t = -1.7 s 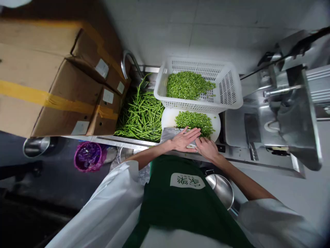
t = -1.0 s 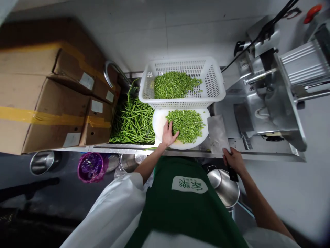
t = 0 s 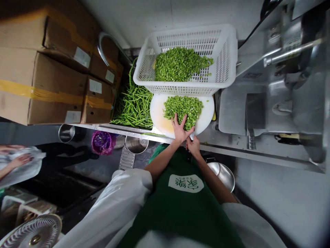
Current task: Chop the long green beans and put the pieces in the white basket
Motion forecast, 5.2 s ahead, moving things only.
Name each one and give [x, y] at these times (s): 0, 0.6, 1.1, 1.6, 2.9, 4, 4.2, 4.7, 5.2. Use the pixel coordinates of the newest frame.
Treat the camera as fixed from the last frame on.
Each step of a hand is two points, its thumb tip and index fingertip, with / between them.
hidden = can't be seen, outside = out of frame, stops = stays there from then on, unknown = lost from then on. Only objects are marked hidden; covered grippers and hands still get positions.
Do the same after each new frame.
steel cleaver with black handle: [192, 134] [189, 132] [181, 98] [218, 134] [185, 132] [206, 129] [213, 124] [206, 115] [200, 117]
pile of chopped green beans: [183, 111] [181, 108] [178, 56] [178, 109] [179, 108] [178, 104] [178, 104] [183, 104] [185, 104]
left hand: [195, 128]/[187, 115] [190, 124]/[183, 112] [186, 69]/[178, 54] [155, 100]/[157, 97] [187, 124]/[185, 114] [156, 98]/[160, 97] [167, 102]/[166, 98] [179, 103]/[178, 97] [181, 102]/[182, 100]
right hand: [186, 136]/[189, 139] [182, 138]/[184, 141] [175, 105]/[183, 110] [211, 147]/[214, 155] [179, 135]/[181, 140] [204, 148]/[207, 153] [213, 143]/[213, 146] [211, 137]/[211, 137] [204, 137]/[204, 138]

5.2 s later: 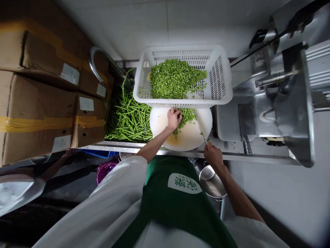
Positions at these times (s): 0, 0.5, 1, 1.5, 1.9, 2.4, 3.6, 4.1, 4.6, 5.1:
steel cleaver with black handle: [201, 128] [201, 128] [176, 137] [174, 137] [210, 137] [195, 128] [204, 130] [206, 140] [204, 128] [198, 134]
pile of chopped green beans: [186, 117] [185, 117] [181, 118] [181, 118] [183, 117] [186, 117] [182, 118] [184, 115] [193, 117] [196, 120]
left hand: [181, 115]/[182, 112] [178, 118]/[178, 118] [164, 130]/[165, 130] [164, 128]/[165, 129] [181, 134]/[179, 116] [191, 127]/[186, 114] [174, 79]/[172, 70] [182, 115]/[177, 107] [194, 124]/[192, 114] [202, 126]/[201, 116]
right hand: [207, 147]/[207, 148] [207, 148]/[208, 150] [188, 155]/[189, 158] [185, 152]/[187, 155] [208, 151]/[211, 157] [189, 138]/[192, 142] [200, 149]/[200, 156] [204, 153]/[205, 160] [201, 140]/[203, 145] [192, 143]/[194, 148]

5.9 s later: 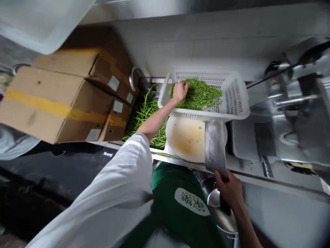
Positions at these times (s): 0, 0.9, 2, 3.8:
steel cleaver with black handle: [215, 148] [197, 142] stops
left hand: [189, 82]/[188, 84] [150, 135]/[153, 134] [164, 150]/[162, 152] [148, 116]/[149, 116]
right hand: [216, 171]/[218, 177] [198, 158]/[203, 155] [196, 157]/[202, 156] [197, 156]/[201, 158]

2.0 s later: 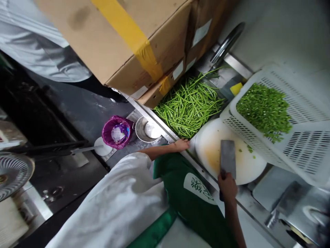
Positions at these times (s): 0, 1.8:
left hand: [191, 146]/[189, 147] [189, 96]/[189, 97]

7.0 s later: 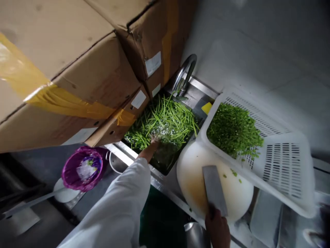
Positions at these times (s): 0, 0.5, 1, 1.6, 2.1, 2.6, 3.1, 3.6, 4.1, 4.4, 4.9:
steel cleaver with black handle: [214, 191] [215, 192] [214, 190] [215, 192] [224, 203] [255, 236] [249, 234] [247, 233] [249, 235] [248, 233] [250, 232]
bunch of long green beans: hidden hidden [168, 122] [159, 118] [175, 140] [219, 181] [244, 209] [230, 191] [224, 191] [224, 192] [222, 189]
right hand: [211, 213]/[213, 213] [212, 213]/[213, 214] [210, 214]/[212, 214] [212, 221]/[215, 210] [224, 239]/[222, 224] outside/[243, 247] outside/[239, 247] outside/[239, 244] outside/[239, 246] outside/[238, 246] outside/[239, 244]

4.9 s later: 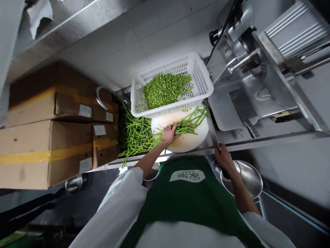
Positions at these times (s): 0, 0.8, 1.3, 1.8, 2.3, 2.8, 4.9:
bunch of long green beans: [183, 127] [181, 128] [181, 128] [181, 127] [182, 127] [183, 127] [174, 134]
left hand: [179, 133]/[177, 122] [175, 135]/[173, 125] [177, 124]/[179, 124] [173, 124]/[176, 123] [179, 116]/[178, 117] [185, 127]/[184, 126] [102, 226]/[102, 225]

